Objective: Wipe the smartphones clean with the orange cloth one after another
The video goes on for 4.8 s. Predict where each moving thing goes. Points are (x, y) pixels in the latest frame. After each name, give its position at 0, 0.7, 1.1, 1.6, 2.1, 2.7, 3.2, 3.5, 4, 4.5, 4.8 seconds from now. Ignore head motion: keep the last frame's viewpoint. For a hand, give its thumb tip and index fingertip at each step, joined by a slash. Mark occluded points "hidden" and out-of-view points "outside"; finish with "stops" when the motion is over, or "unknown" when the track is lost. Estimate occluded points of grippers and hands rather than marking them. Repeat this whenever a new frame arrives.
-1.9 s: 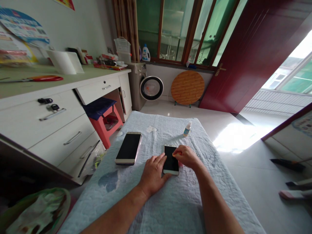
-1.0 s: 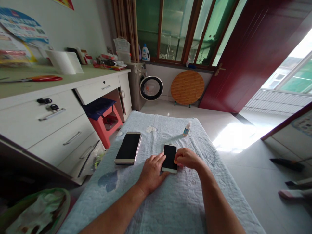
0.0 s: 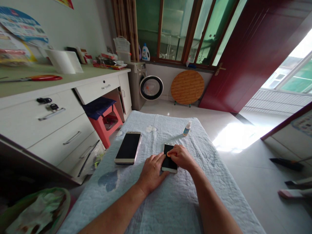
orange cloth: (169, 155) (172, 148) (168, 151) (165, 156) (166, 146) (175, 146) (166, 144) (173, 144) (176, 151) (178, 166) (175, 151)
left hand: (170, 172)/(167, 156) (169, 171)/(166, 156) (171, 172)/(167, 160) (172, 173)/(168, 163) stops
right hand: (172, 155)/(167, 157) (172, 149)/(170, 149) (170, 152)/(166, 154) (169, 157)/(163, 158) (166, 147)/(164, 148) (176, 147)/(173, 147) (166, 146)/(165, 148) (174, 146)/(172, 147) (179, 153)/(176, 152) (180, 168)/(178, 169) (177, 154)/(174, 154)

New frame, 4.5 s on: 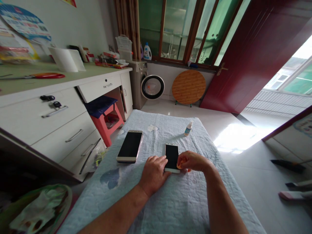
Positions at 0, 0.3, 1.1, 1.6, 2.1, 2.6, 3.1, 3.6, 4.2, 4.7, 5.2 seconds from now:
orange cloth: (179, 166) (176, 150) (169, 155) (172, 155) (170, 155) (167, 168) (180, 170) (166, 170) (176, 172) (171, 163) (173, 160)
left hand: (170, 172)/(169, 162) (170, 172)/(170, 162) (171, 172)/(169, 164) (171, 172)/(169, 164) (169, 171)/(168, 152) (169, 172)/(169, 157) stops
right hand: (182, 167)/(179, 168) (178, 153)/(175, 154) (172, 157)/(167, 158) (175, 156)/(171, 156) (172, 156)/(169, 159) (169, 170)/(167, 172) (185, 171)/(178, 172) (170, 170)/(167, 173) (181, 172)/(175, 174) (175, 165)/(171, 166) (176, 162)/(172, 162)

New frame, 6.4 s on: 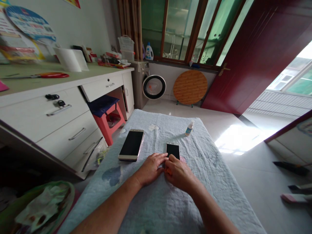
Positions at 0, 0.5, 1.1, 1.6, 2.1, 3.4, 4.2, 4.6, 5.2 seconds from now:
orange cloth: (166, 170) (175, 171) (170, 172) (173, 171) (165, 169) (167, 169) (182, 169) (185, 164) (183, 152)
right hand: (168, 171)/(167, 170) (176, 170)/(175, 172) (171, 171)/(170, 172) (175, 170)/(173, 171) (167, 169)/(165, 168) (169, 169)/(167, 168) (184, 171)/(181, 169) (187, 166)/(184, 166) (182, 151)/(181, 147)

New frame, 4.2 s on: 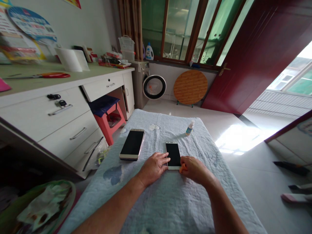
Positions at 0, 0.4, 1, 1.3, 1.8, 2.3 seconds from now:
orange cloth: (183, 168) (186, 163) (183, 152) (183, 152) (186, 167) (181, 154)
right hand: (184, 171)/(182, 168) (187, 166)/(184, 166) (183, 150)/(182, 147) (182, 152)/(180, 154) (184, 160)/(181, 161) (180, 146)/(179, 146)

